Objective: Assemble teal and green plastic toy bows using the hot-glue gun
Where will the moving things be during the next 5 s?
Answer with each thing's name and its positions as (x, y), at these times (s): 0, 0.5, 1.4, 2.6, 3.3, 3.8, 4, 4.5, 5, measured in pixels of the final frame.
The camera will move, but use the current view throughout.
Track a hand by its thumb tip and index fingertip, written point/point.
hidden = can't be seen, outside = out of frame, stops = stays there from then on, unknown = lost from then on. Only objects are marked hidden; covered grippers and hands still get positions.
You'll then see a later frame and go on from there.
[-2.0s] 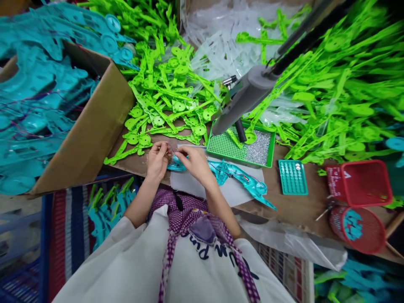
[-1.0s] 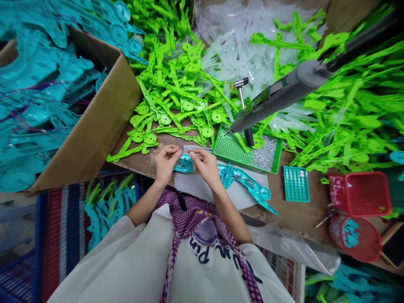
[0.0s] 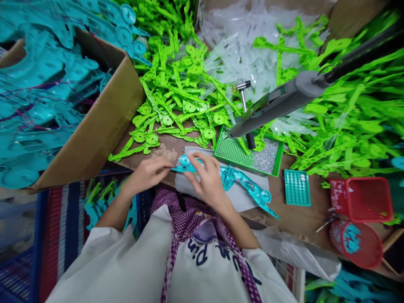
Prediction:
green plastic bow limb: hidden hidden (217, 146) (180, 155) (182, 153) (182, 153) (179, 155) (181, 161) (179, 161)
left hand: (167, 169)/(171, 166) (184, 171)/(187, 171) (199, 146)/(205, 135) (182, 161)/(189, 157) (189, 158)/(181, 141) (189, 159)/(182, 147) (186, 160)/(180, 149) (183, 165)/(179, 152) (180, 162)/(181, 160)
right hand: (184, 171)/(183, 158) (193, 176)/(188, 169) (234, 171)/(228, 170) (199, 165)/(195, 162) (199, 167)/(195, 165) (192, 168)/(188, 167) (194, 170)/(190, 168) (183, 158)/(183, 161) (180, 156)/(178, 157)

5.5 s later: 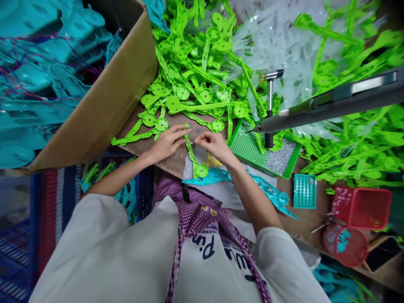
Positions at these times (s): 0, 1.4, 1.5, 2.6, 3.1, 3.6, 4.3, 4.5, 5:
left hand: (186, 140)/(192, 133) (194, 134)/(197, 129) (189, 134)/(194, 127) (193, 133)/(197, 129) stops
right hand: (193, 139)/(195, 143) (197, 131)/(197, 133) (198, 132)/(197, 133) (195, 141)/(191, 141) (200, 149)/(196, 139) (199, 151)/(199, 154) (192, 152)/(202, 156) (194, 152)/(202, 155) (197, 152)/(197, 151)

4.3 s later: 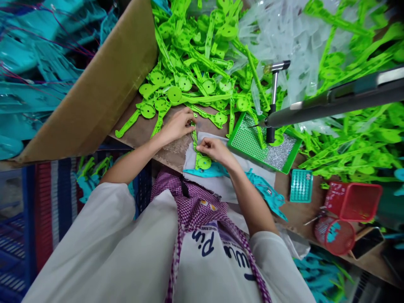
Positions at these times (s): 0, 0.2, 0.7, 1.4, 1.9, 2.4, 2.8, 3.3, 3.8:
left hand: (194, 128)/(197, 125) (194, 129)/(196, 125) (194, 129)/(198, 124) (192, 148)/(200, 144) (199, 149)/(200, 146) (198, 144)/(198, 147) stops
right hand: (192, 147)/(203, 151) (194, 147)/(202, 150) (197, 147)/(197, 146) (202, 155)/(199, 154) (205, 164)/(203, 163) stops

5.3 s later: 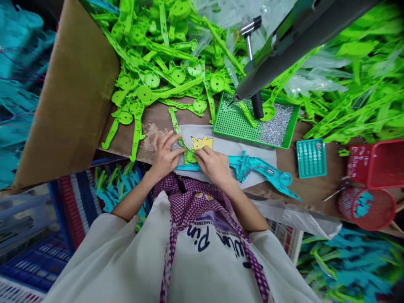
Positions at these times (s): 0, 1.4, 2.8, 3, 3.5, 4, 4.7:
left hand: (179, 152)/(185, 152) (192, 157)/(197, 160) (196, 159)/(204, 161) (196, 158)/(204, 161) (196, 158)/(203, 160) (197, 156)/(202, 161) (179, 146)/(183, 139)
right hand: (196, 155)/(196, 155) (214, 157)/(211, 157) (228, 155)/(226, 157) (228, 155)/(227, 158) (228, 154)/(228, 160) (227, 153)/(230, 150) (296, 86)/(301, 78)

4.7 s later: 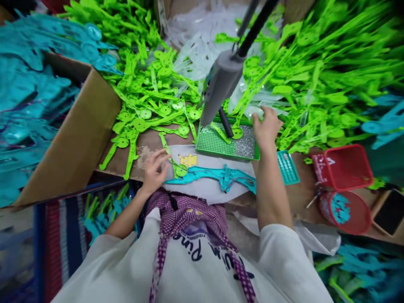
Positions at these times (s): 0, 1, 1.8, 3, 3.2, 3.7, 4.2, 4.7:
clear plastic bow limb: (258, 113) (267, 129) (145, 185) (167, 162) (166, 160) (167, 159) (167, 156) (168, 161)
left hand: (167, 161)/(171, 154) (166, 128)/(168, 122) (149, 187)/(149, 174) (171, 162)/(165, 153) (168, 161)/(163, 153) (170, 159)/(163, 152) (165, 155)/(163, 144) (167, 151)/(169, 147)
right hand: (253, 112)/(256, 107) (229, 150)/(230, 147) (191, 188)/(189, 183) (191, 175)/(189, 170) stops

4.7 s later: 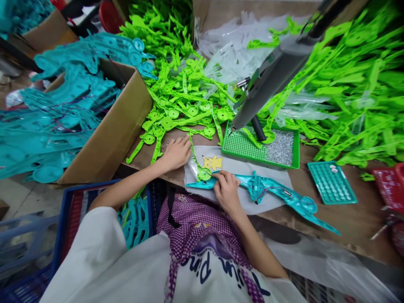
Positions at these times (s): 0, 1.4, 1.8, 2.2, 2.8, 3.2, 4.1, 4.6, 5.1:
green plastic bow limb cover: hidden hidden hidden hidden hidden (184, 96) (169, 118) (170, 122) (161, 100)
left hand: (192, 151)/(193, 148) (159, 152)/(158, 150) (156, 147)/(157, 144) (174, 117)/(176, 113) (174, 92)/(172, 83) (189, 107)/(189, 100) (167, 136)/(161, 136) (164, 137)/(160, 137) (170, 103)/(168, 97)
right hand: (217, 181)/(211, 175) (213, 158)/(209, 156) (201, 150)/(198, 150) (203, 171)/(198, 170) (211, 185)/(207, 186) (211, 177)/(205, 176) (204, 166)/(199, 165) (185, 127)/(178, 127) (186, 154)/(181, 157)

